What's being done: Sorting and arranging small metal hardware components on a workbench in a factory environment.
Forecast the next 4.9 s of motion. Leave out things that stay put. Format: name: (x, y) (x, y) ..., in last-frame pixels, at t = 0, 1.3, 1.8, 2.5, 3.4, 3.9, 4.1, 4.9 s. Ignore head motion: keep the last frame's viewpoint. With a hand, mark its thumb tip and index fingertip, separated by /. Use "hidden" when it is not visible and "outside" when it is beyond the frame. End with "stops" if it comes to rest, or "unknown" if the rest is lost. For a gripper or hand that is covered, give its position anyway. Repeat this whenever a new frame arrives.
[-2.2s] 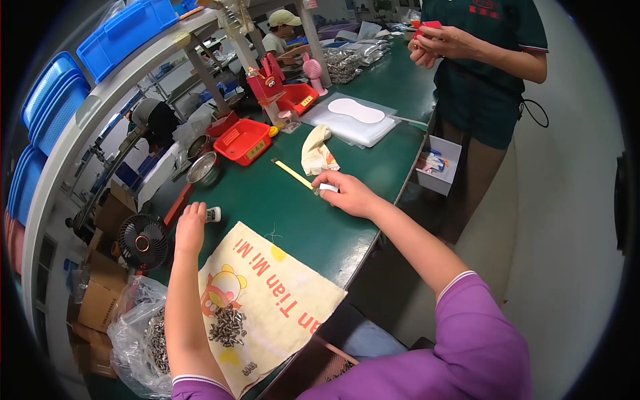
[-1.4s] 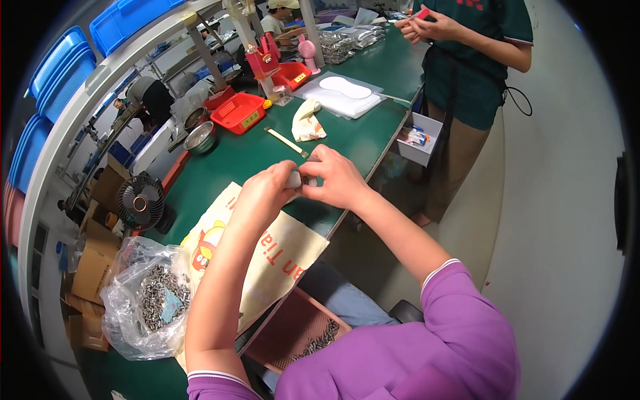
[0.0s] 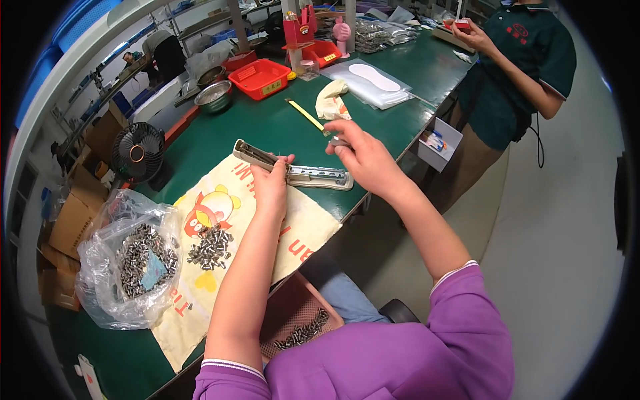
white stapler: (298, 174) (299, 172) (299, 173) (297, 172) (296, 171) (298, 172) (305, 171) (323, 169)
strip of staples: (339, 143) (319, 165) hidden hidden hidden hidden hidden hidden
left hand: (282, 157)/(271, 153) (284, 154)/(275, 156) (283, 156)/(273, 156) (285, 156)/(273, 155) (277, 156)/(265, 154) (282, 157)/(269, 152) (288, 157)/(273, 149) (310, 171)/(303, 150)
right hand: (339, 147)/(326, 127) (340, 169)/(336, 160) (346, 179)/(344, 154) (334, 178)/(332, 168) (302, 156)/(276, 165) (340, 188)/(340, 154) (338, 186)/(340, 160) (335, 189)/(343, 148)

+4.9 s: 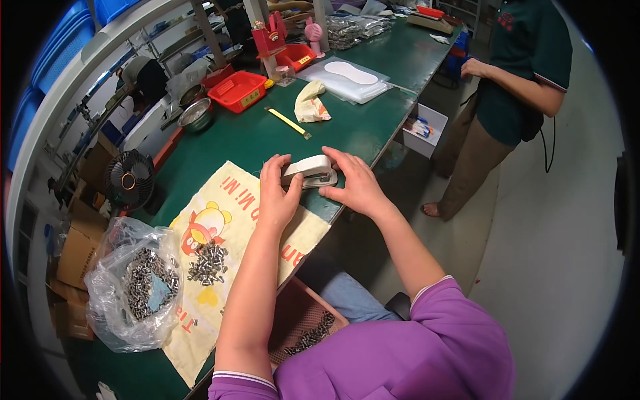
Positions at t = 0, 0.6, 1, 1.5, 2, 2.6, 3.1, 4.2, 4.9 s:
white stapler: (309, 172) (313, 169) (296, 172) (253, 157) (203, 156) (187, 151) (168, 131) (141, 175) hidden
left hand: (297, 176)/(288, 156) (303, 158)/(289, 134) (205, 204)/(190, 182) (172, 269)/(163, 255) (180, 270)/(172, 256) (187, 274)/(181, 263) (193, 276)/(185, 262) (220, 312)/(204, 287) (237, 313)/(216, 288)
right hand: (324, 191)/(326, 149) (319, 187)/(311, 151) (320, 182)/(313, 138) (260, 159)/(265, 139) (190, 148)/(207, 131) (199, 143)/(187, 139) (173, 130)/(170, 128) (255, 292)/(243, 283) (246, 303)/(238, 292)

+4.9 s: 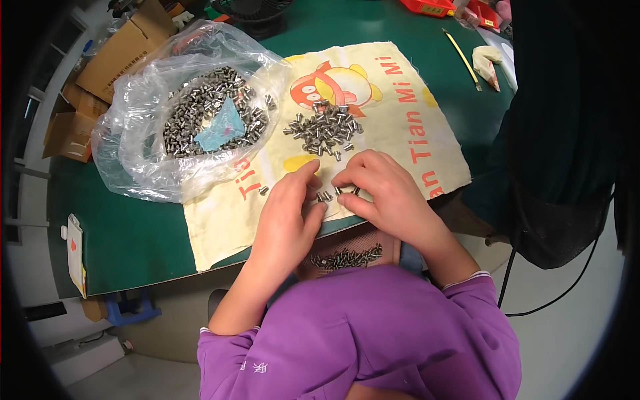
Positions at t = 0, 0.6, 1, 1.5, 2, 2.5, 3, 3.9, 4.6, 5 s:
small bunch of steel screws: (333, 194) (330, 194) (331, 197) (334, 202) (331, 204) (317, 206) (326, 205) (330, 206) (337, 247) hidden
left hand: (319, 205)/(317, 163) (321, 209)/(316, 162) (321, 209)/(320, 162) (324, 216)/(323, 167) (304, 224)/(301, 209) (303, 221)/(302, 180) (316, 219)/(310, 165) (320, 219)/(302, 159) (331, 263)/(328, 203) (262, 241)/(247, 205)
right hand: (344, 200)/(342, 183) (359, 198)/(357, 182) (346, 203)/(341, 189) (349, 210)/(343, 195) (352, 213)/(355, 201) (338, 218)/(340, 208) (347, 215)/(351, 202) (340, 218)/(340, 202) (354, 258)/(349, 235) (341, 312)/(307, 298)

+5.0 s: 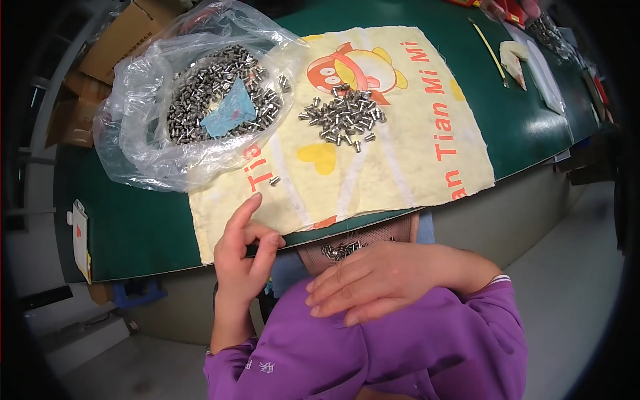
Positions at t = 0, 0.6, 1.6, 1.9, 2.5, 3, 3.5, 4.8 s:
small bunch of steel screws: hidden hidden (340, 180) (331, 182) (328, 185) (326, 183) (328, 188) (335, 195)
left hand: (272, 234)/(257, 195) (278, 187)/(284, 170) (322, 191)/(327, 180) (315, 190)/(327, 162) (316, 193)/(321, 150) (313, 192)/(310, 149) (324, 196)/(325, 157) (309, 213)/(297, 156)
right hand: (352, 314)/(318, 299) (366, 158)/(358, 135) (362, 182)/(352, 172) (361, 188)/(354, 176) (346, 193)/(347, 181) (352, 190)/(350, 176) (347, 195)/(346, 182) (359, 206)/(364, 193)

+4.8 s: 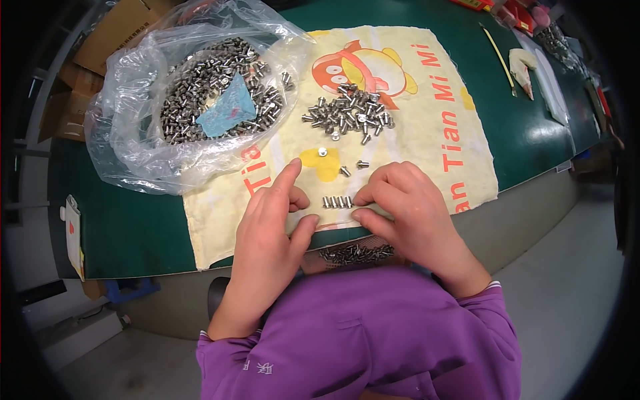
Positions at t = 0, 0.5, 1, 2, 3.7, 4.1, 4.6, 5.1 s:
small bunch of steel screws: (337, 202) (327, 205) (326, 207) (327, 215) hidden hidden hidden hidden
small bunch of steel screws: hidden hidden hidden hidden (326, 186) (329, 189) (328, 195) (345, 202)
left hand: (309, 220)/(298, 161) (303, 218)/(292, 159) (315, 213)/(302, 155) (317, 221)/(307, 157) (323, 192)/(314, 142) (329, 189)/(329, 143) (311, 201)/(311, 153) (330, 211)/(327, 160)
right hand: (362, 214)/(367, 202) (349, 219)/(353, 206) (341, 215)/(346, 203) (343, 222)/(342, 209) (361, 187)/(355, 170) (364, 187)/(358, 178) (370, 195)/(359, 183) (360, 209)/(345, 182)

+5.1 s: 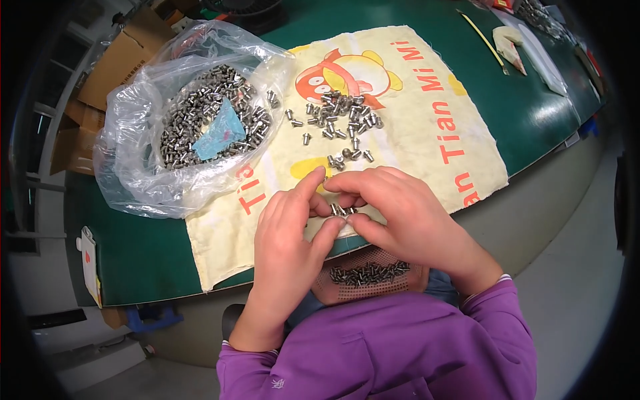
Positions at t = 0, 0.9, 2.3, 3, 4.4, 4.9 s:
small bunch of steel screws: (342, 211) (341, 212) (327, 224) (336, 228) hidden hidden
small bunch of steel screws: hidden hidden hidden hidden (336, 192) (323, 211)
left hand: (331, 224)/(319, 170) (332, 229)/(328, 168) (317, 241)/(303, 172) (329, 239)/(305, 172) (335, 208)/(319, 141) (324, 223)/(307, 162)
right hand: (359, 216)/(337, 189) (358, 223)/(348, 204) (344, 243)/(325, 207) (351, 235)/(338, 202) (360, 196)/(353, 183) (359, 213)/(345, 202)

